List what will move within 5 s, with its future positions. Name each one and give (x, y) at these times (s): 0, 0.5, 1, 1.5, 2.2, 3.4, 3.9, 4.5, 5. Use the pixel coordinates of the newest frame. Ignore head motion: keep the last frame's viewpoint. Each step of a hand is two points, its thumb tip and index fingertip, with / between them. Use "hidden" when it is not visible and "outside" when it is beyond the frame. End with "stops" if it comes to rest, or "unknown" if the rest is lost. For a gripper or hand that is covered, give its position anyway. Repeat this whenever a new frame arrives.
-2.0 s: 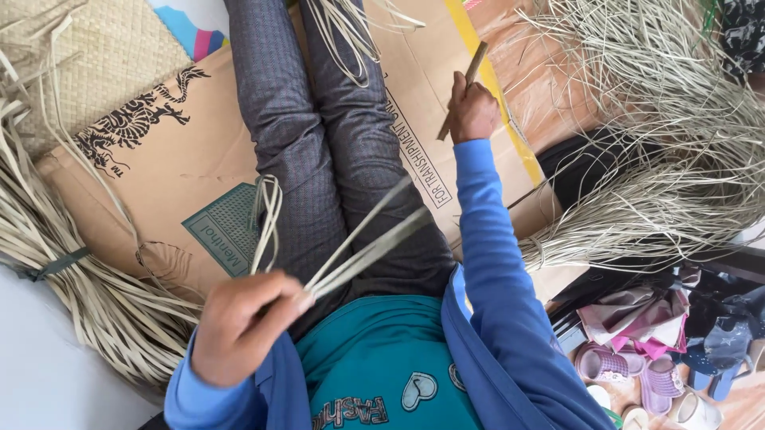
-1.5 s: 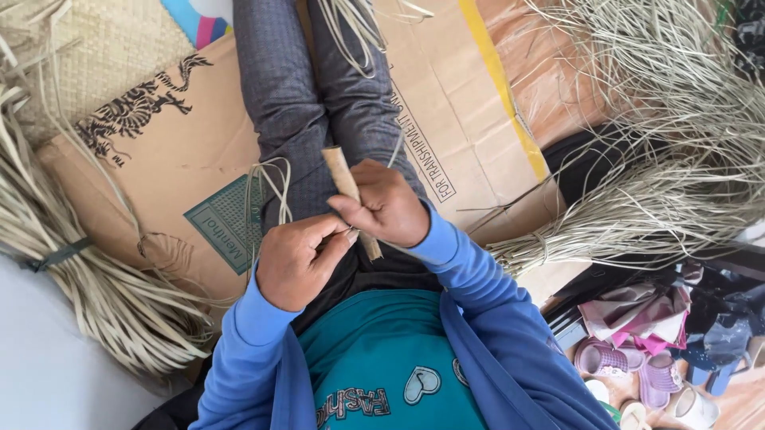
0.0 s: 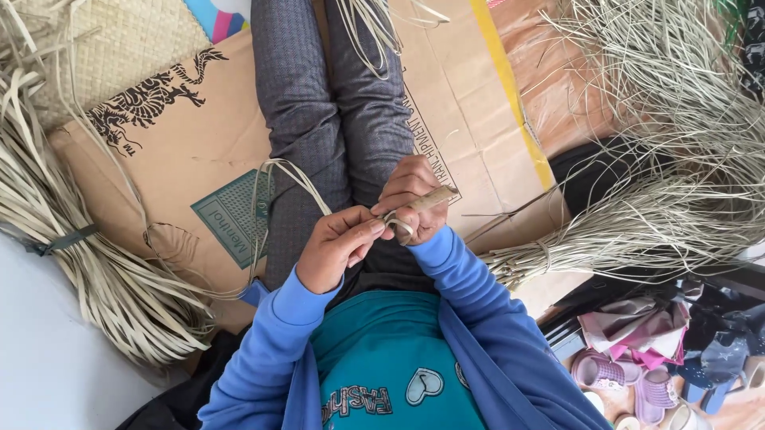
flat bamboo scraper stick: (424, 203) (417, 171) (461, 112) (491, 174) (396, 199) (425, 172) (493, 135) (429, 206) (423, 202)
small bunch of dried leaf strips: (380, 221) (382, 217) (342, 276) (358, 217) (375, 216) (309, 196) (209, 207) (370, 207) (385, 211)
left hand: (380, 222)/(376, 241) (381, 224)/(387, 236) (336, 285)/(351, 296) (365, 216)/(362, 237) (359, 202)/(369, 214) (308, 188)/(306, 190) (185, 202)/(192, 203) (370, 211)/(376, 217) (381, 215)/(385, 230)
right hand: (401, 211)/(369, 207) (393, 173)/(385, 185) (458, 94)/(456, 124) (488, 164)/(448, 177) (382, 168)/(390, 214) (412, 159)/(434, 185) (491, 120)/(495, 146) (414, 214)/(380, 188) (394, 219)/(377, 202)

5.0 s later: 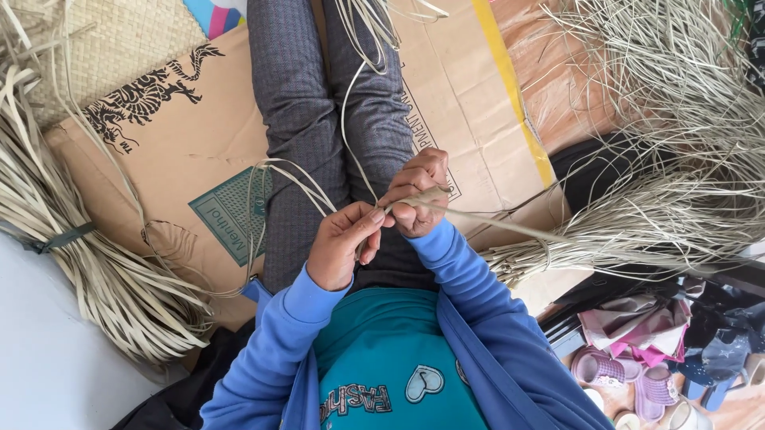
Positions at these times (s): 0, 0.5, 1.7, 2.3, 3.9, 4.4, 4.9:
flat bamboo scraper stick: (421, 199) (459, 117) (413, 181) (468, 149) hidden hidden hidden
small bunch of dried leaf strips: (382, 209) (362, 248) (374, 209) (297, 231) hidden (348, 162) (286, 175)
left hand: (379, 213)/(383, 228) (363, 255)/(373, 260) (371, 227)/(361, 240) (261, 264)/(271, 265) (301, 171)/(321, 184) (185, 99)/(222, 97) (26, 81)/(45, 65)
right hand: (391, 218)/(374, 200) (447, 102)/(456, 127) (408, 162)/(390, 167) (473, 129)/(458, 120) unknown

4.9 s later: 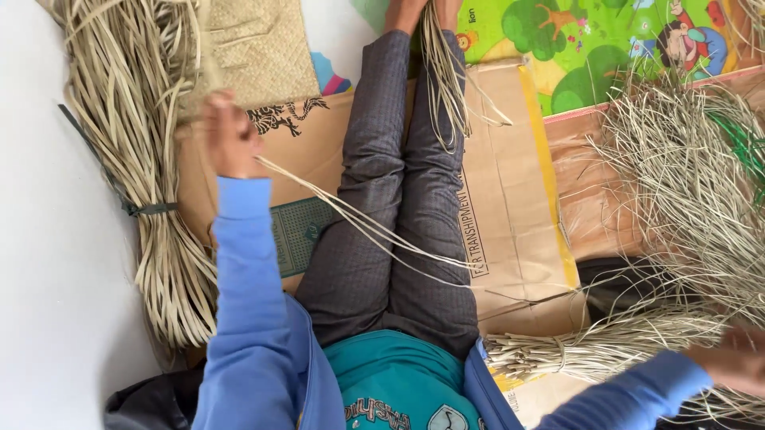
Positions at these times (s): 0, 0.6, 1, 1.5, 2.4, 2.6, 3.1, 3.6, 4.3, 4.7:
flat bamboo scraper stick: hidden (369, 298) (456, 252) (475, 272) (530, 274) stops
small bunch of dried leaf strips: (353, 215) (449, 172) (490, 142) (489, 236) (464, 221) (479, 212) (432, 209) (405, 212) (445, 229) (430, 225)
left hand: (212, 103)/(227, 97) (401, 146)/(421, 135) (454, 207)/(472, 157) (472, 253)/(465, 253) (324, 195)/(321, 192) (221, 149)/(217, 145) (426, 243)/(431, 232) (422, 215)/(424, 204) (424, 254)/(425, 252) (290, 222)/(311, 220)
right hand: (754, 311)/(738, 304) (385, 306)/(381, 293) (466, 267)/(468, 260) (488, 264)/(512, 248) (609, 246)/(593, 237) (668, 260)/(658, 255) (506, 213)/(493, 199) (466, 218)/(453, 202) (441, 234)/(428, 241) (537, 232)/(533, 224)

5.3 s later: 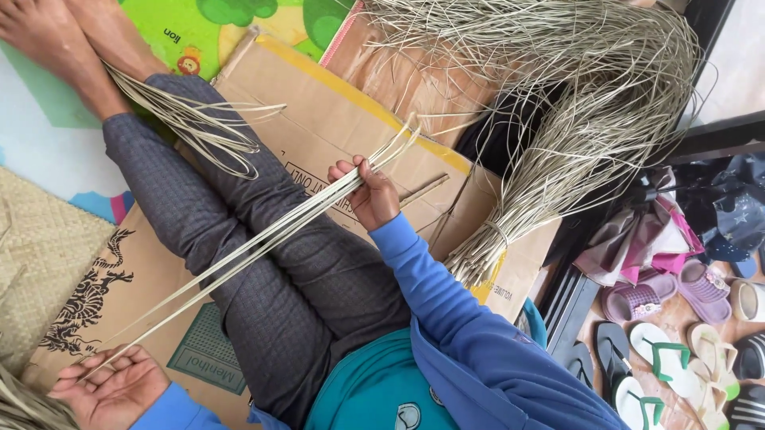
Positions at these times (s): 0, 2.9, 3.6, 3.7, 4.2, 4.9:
small bunch of dried leaf strips: (263, 242) (291, 248) (318, 233) (315, 226) (275, 266) (310, 238)
left hand: (54, 388)/(70, 373) (56, 411)/(58, 401) (119, 353)/(121, 343) (120, 347)/(122, 337) (178, 322)/(161, 314) (292, 285)/(283, 277)
right hand: (368, 164)/(357, 160) (454, 125)/(453, 125) (511, 107)/(507, 104) (512, 105)/(510, 104) (374, 241)/(363, 239) (390, 211)/(348, 214)

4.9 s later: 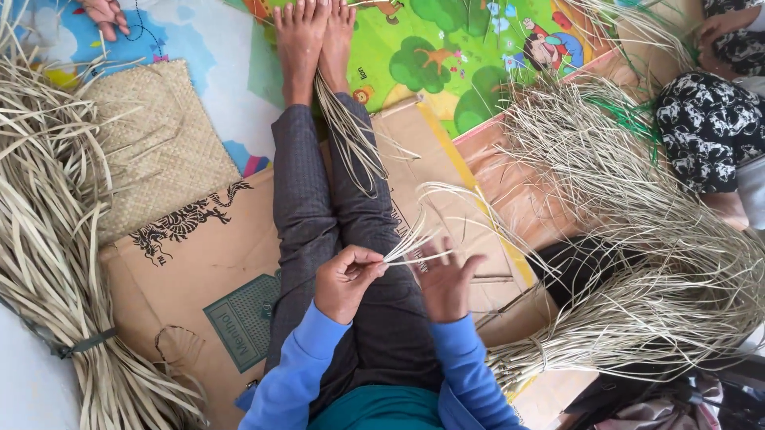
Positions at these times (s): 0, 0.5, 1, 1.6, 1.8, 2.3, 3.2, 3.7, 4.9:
small bunch of dried leaf strips: (418, 239) (495, 268) (392, 138) (333, 105) (302, 62) (326, 57) hidden hidden hidden
left hand: (383, 268)/(380, 258) (380, 273)/(389, 262) (370, 196)/(371, 189) (331, 120)/(331, 122) (300, 83)/(302, 83) (320, 58)/(312, 54) (345, 154)/(340, 155) (355, 185)/(348, 186) (363, 195)/(357, 193)
right hand: (485, 254)/(445, 241) (624, 262)/(631, 244) (399, 68)/(438, 6) (385, 184)/(380, 178) (368, 202)/(363, 196) (364, 207)/(359, 201) (386, 201)/(378, 204) (410, 140)/(402, 137) (382, 190)/(385, 180)

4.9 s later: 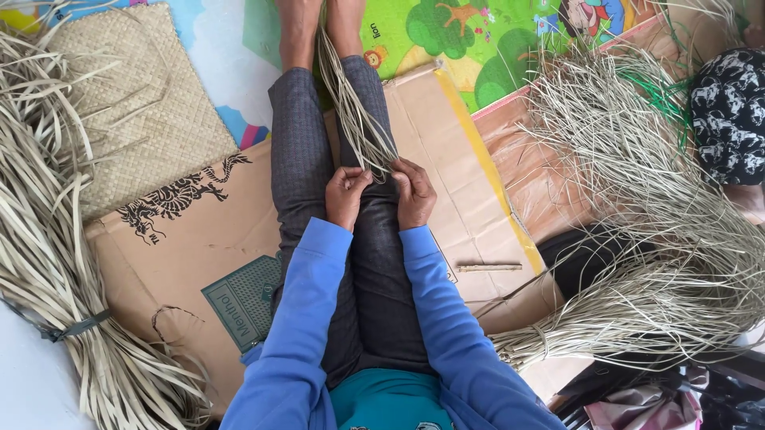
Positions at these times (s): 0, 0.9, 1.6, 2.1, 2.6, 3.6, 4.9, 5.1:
left hand: (370, 172)/(364, 170) (370, 171)/(362, 169) (357, 181)/(344, 171) (364, 210)/(360, 192) (428, 227)/(441, 207) (483, 305)/(484, 302) (538, 342)/(535, 337) (540, 340)/(535, 335)
right hand: (393, 170)/(396, 159) (397, 159)/(400, 162) (405, 176)/(410, 163) (364, 249)/(381, 214) (390, 312)/(414, 274) (538, 330)/(545, 322) (533, 338)/(537, 343) (535, 338)/(538, 343)

